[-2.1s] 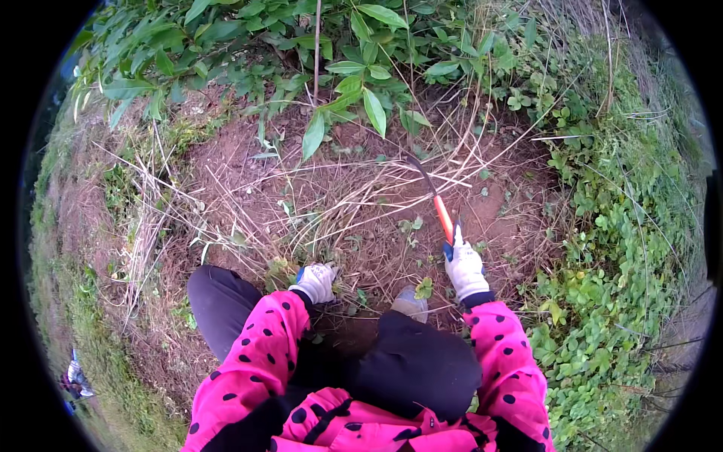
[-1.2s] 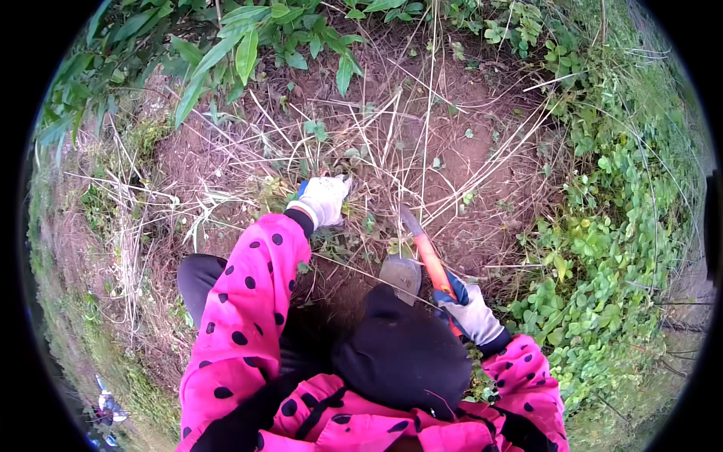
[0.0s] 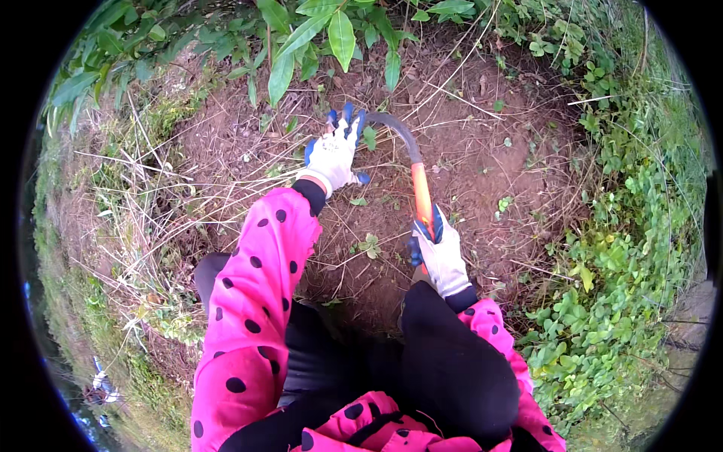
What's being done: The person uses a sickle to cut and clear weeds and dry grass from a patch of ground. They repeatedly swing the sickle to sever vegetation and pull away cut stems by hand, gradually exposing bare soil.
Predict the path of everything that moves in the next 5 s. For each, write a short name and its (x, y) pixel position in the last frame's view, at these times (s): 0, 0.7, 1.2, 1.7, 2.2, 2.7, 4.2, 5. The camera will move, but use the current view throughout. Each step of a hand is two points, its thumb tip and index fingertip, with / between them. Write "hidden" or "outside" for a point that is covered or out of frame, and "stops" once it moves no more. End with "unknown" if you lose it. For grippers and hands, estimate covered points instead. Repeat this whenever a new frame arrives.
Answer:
sickle with orange handle: (418, 167) (445, 169) (482, 217) (490, 193) (487, 190) (474, 183) (438, 440) (450, 431)
long dry stems: (458, 66) (372, 90) (427, 137) (431, 68) (420, 74) (187, 166) hidden hidden
left hand: (362, 177)/(359, 112) (356, 165)/(353, 172) (333, 206)/(325, 207) (368, 90)/(362, 63) (343, 120)/(334, 117) (175, 237)/(176, 237) (435, 247)/(438, 239) (508, 376)/(520, 381)
right hand: (415, 229)/(425, 206) (440, 223)/(445, 204) (478, 274)/(484, 252) (478, 241)/(489, 225) (475, 244)/(488, 223) (463, 236)/(475, 216) (419, 432)/(422, 436) (439, 425)/(442, 429)

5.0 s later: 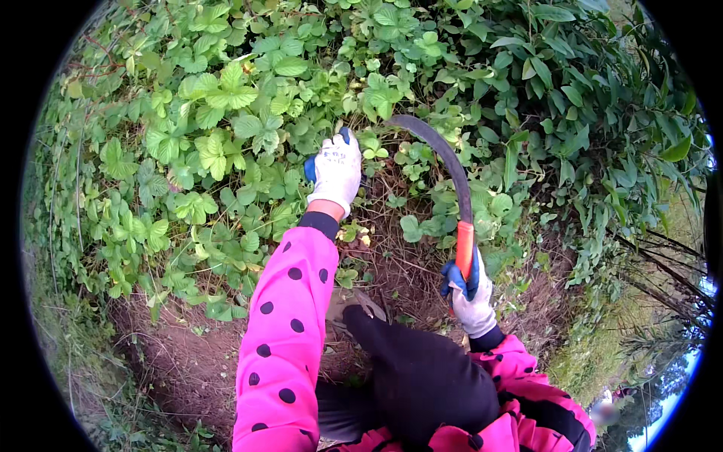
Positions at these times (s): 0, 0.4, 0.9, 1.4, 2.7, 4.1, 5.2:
sickle with orange handle: (465, 224) (462, 282) (392, 184) (387, 157) (390, 227) (303, 105) (381, 221)
bundle of cut weeds and grass: (350, 141) (338, 192) (328, 207) (332, 117) (284, 209) (254, 127) (277, 255)
left hand: (351, 163)/(350, 133) (318, 199)/(315, 180) (362, 173)/(388, 128) (310, 137)/(311, 127) (261, 236)/(256, 212) (243, 149)/(235, 134) (185, 289)/(154, 251)
right hand: (451, 267)/(466, 238) (451, 308)/(464, 284) (392, 203)/(402, 174) (394, 208)/(406, 178) (399, 268)/(403, 235) (336, 164)/(338, 121) (399, 264)/(403, 228)

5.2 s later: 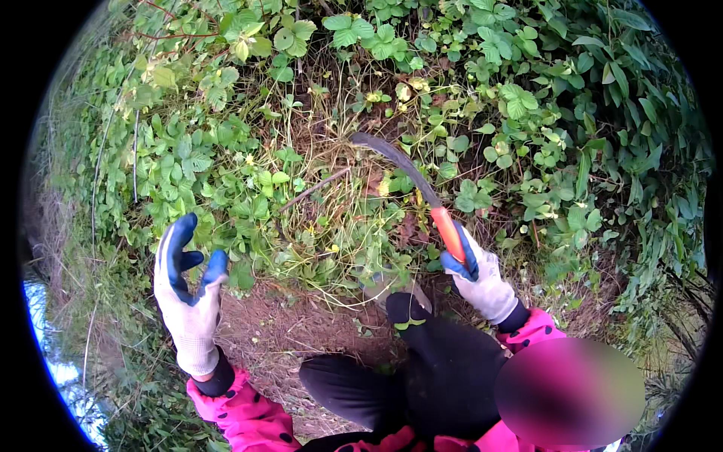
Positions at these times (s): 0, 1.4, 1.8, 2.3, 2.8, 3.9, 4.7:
sickle with orange handle: (438, 210) (368, 93) (336, 87) (346, 96) (397, 185) (491, 207) (460, 203)
bundle of cut weeds and grass: (339, 232) (339, 232) (339, 232) (339, 232) (339, 232) (335, 247) (386, 245)
left hand: (222, 261)/(193, 219) (323, 135)/(296, 77) (262, 119)/(256, 115) (251, 169)/(243, 156) (234, 218)/(212, 208) (309, 257)/(295, 242) (369, 216)/(351, 207)
right hand: (451, 258)/(460, 221) (398, 155)/(404, 112) (358, 131)/(362, 107) (374, 147)/(373, 112) (426, 235)/(420, 194) (502, 251)/(505, 223) (478, 250)/(485, 223)

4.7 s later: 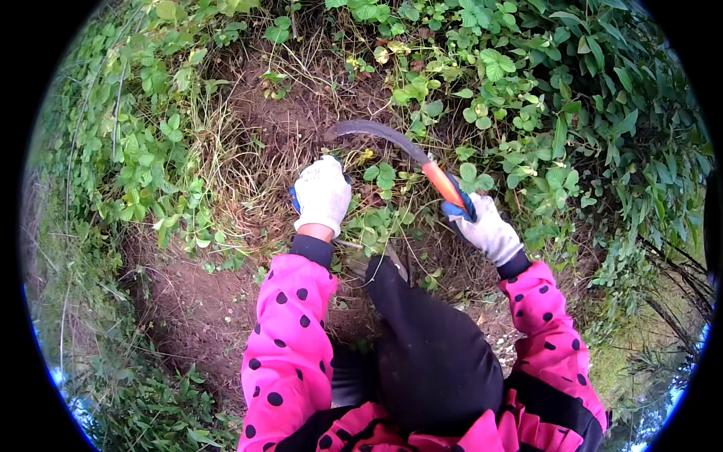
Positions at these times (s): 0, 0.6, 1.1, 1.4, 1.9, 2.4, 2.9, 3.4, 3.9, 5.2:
sickle with orange handle: (429, 167) (496, 223) (458, 193) (382, 164) (421, 193) (345, 147) (355, 166) (385, 186) (369, 167) (318, 136)
bundle of cut weeds and grass: (356, 209) (326, 219) (326, 219) (297, 195) (296, 224) (317, 234) (297, 220) (306, 271) (309, 230) (266, 269)
left hand: (339, 181)/(321, 172) (307, 234)/(277, 192) (312, 196)/(258, 159) (288, 193)/(272, 186) (275, 241)/(263, 221) (297, 181)/(261, 152) (253, 186)/(251, 184) (342, 208)/(296, 163) (315, 204)/(298, 200) (213, 161)/(203, 139)
right hand: (449, 213)/(454, 187) (489, 268)/(499, 239) (460, 239)/(465, 207) (404, 203)/(405, 172) (437, 225)/(436, 198) (374, 186)/(370, 149) (379, 196)/(377, 164) (409, 224)/(406, 191) (400, 204)/(398, 174) (335, 173)/(336, 140)

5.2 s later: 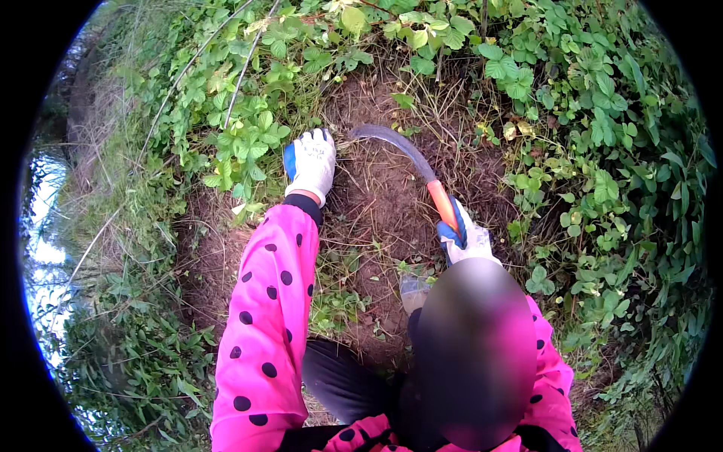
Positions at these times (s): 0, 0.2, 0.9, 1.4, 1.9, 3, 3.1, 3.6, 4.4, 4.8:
sickle with orange handle: (434, 184) (410, 162) (393, 69) (405, 104) (376, 41) (349, 54) (340, 70) (350, 70) (353, 152) (307, 169)
bundle of cut weeds and grass: (330, 288) (330, 288) (330, 288) (330, 288) (330, 288) (330, 288) (330, 288) (330, 288) (310, 190) (302, 202)
left hand: (322, 160)/(320, 136) (318, 163)/(313, 152) (358, 91)/(356, 47) (298, 79)/(298, 77) (299, 101)/(295, 66) (278, 107)/(275, 92) (277, 93)/(278, 76) (284, 86)/(284, 86) (287, 205)/(282, 181) (322, 232)/(313, 207)
right hand: (437, 225)/(448, 194) (423, 214)/(433, 184) (404, 118)/(413, 96) (428, 185)/(436, 154) (397, 111)/(406, 92) (376, 115)/(379, 107) (362, 128)/(365, 118) (379, 128)/(385, 108) (387, 218)/(385, 201) (332, 232)/(335, 236)

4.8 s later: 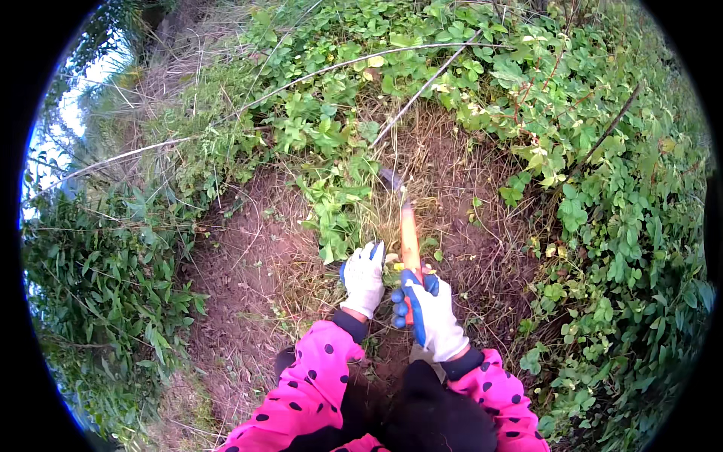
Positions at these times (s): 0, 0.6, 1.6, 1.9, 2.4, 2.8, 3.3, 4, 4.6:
sickle with orange handle: (407, 212) (273, 279) (486, 220) (482, 299) (493, 237) (487, 205) (424, 144) (440, 188) (438, 216)
bundle of cut weeds and grass: (361, 232) (371, 247) (400, 243) (385, 263) (349, 289) (377, 275) stops
left hand: (371, 266)/(375, 242) (371, 296)/(361, 274) (412, 194)/(399, 185) (394, 237)/(396, 221) (349, 277)/(356, 247) (413, 174)/(388, 129) (397, 186)/(403, 146) (368, 172)/(368, 162) (358, 194)/(363, 184)
right hand: (403, 273)/(402, 277) (361, 362)/(347, 315) (476, 296)/(493, 269) (491, 353)/(498, 331) (497, 313)/(506, 284) (483, 282)/(495, 257) (443, 208)/(449, 189) (452, 259)/(461, 240) (453, 281)/(458, 256)

